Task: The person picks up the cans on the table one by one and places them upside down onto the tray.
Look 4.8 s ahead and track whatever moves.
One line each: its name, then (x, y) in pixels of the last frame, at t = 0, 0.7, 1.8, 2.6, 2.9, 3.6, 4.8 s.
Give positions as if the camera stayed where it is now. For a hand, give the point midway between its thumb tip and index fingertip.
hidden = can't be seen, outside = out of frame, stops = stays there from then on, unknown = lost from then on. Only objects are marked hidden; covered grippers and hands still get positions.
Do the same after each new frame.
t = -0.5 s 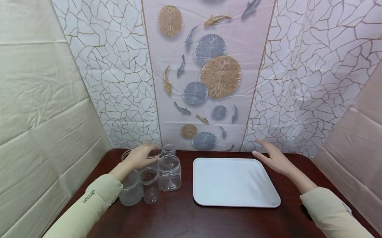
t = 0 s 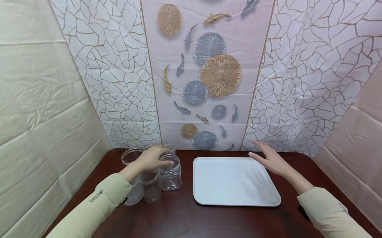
square clear plastic jar with label: (170, 173) (170, 173) (171, 175) (176, 169) (179, 166) (188, 154) (203, 154)
left hand: (177, 157) (182, 162) (180, 166) (184, 160) (184, 157) (186, 147) (193, 147)
right hand: (254, 147) (250, 146) (243, 154) (241, 154) (241, 154) (241, 151) (232, 147)

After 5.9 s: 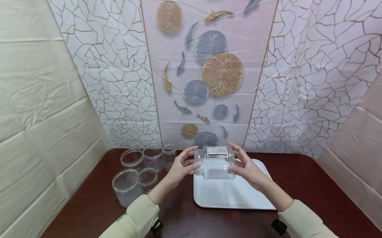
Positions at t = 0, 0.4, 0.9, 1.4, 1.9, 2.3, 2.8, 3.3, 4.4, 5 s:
square clear plastic jar with label: (215, 163) (215, 164) (217, 165) (221, 165) (226, 162) (230, 160) (234, 158) (238, 157) (248, 154) (250, 156)
left hand: (203, 154) (203, 155) (204, 158) (204, 160) (205, 171) (207, 175) (204, 186) (205, 187) stops
right hand: (230, 153) (230, 154) (232, 156) (235, 154) (241, 152) (244, 150) (248, 148) (252, 147) (259, 144) (258, 145)

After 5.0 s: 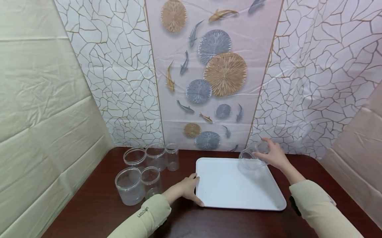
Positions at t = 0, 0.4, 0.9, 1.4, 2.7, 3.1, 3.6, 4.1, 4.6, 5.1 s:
square clear plastic jar with label: (253, 157) (255, 157) (256, 162) (256, 163) (258, 165) (257, 163) stops
left hand: (206, 189) (205, 189) (204, 188) (204, 188) (205, 188) (204, 188) (205, 187) (206, 182) (205, 168) (197, 147)
right hand: (261, 145) (259, 142) (258, 144) (258, 147) (257, 147) (256, 146) (256, 143) (257, 140) (257, 138) (250, 134)

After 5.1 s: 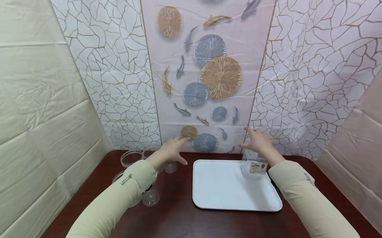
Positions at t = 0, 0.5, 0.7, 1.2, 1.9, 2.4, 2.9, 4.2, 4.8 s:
left hand: (193, 149) (190, 144) (188, 145) (184, 142) (178, 148) (181, 152) (177, 152) stops
right hand: (245, 136) (239, 129) (237, 132) (237, 140) (230, 155) (225, 163) (223, 167) (225, 167) (226, 166)

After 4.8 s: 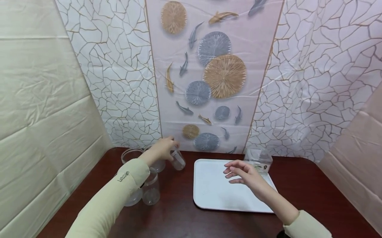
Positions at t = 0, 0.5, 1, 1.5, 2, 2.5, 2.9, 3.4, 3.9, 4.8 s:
tall narrow clear plastic jar: (176, 158) (180, 155) (181, 146) (184, 142) (193, 143) (203, 152) (207, 157) (210, 163) (215, 167) (218, 168)
left hand: (179, 154) (180, 150) (180, 143) (182, 140) (187, 142) (195, 150) (198, 155) (201, 161) (206, 165) (205, 169)
right hand: (230, 166) (231, 166) (233, 165) (233, 161) (233, 160) (236, 155) (236, 154) (231, 156) (230, 162) (232, 161)

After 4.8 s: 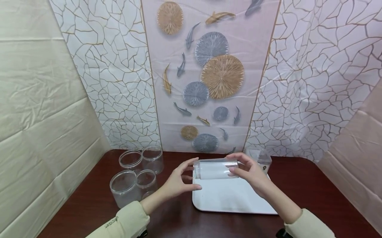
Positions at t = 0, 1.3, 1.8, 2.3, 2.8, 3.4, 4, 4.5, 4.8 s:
tall narrow clear plastic jar: (216, 169) (218, 168) (223, 164) (228, 158) (231, 156) (240, 163) (248, 167) (252, 172) (253, 175)
left hand: (204, 171) (205, 189) stops
right hand: (230, 162) (233, 161) (237, 157) (240, 151) (242, 149) (245, 156) (251, 158) (255, 161) (255, 163)

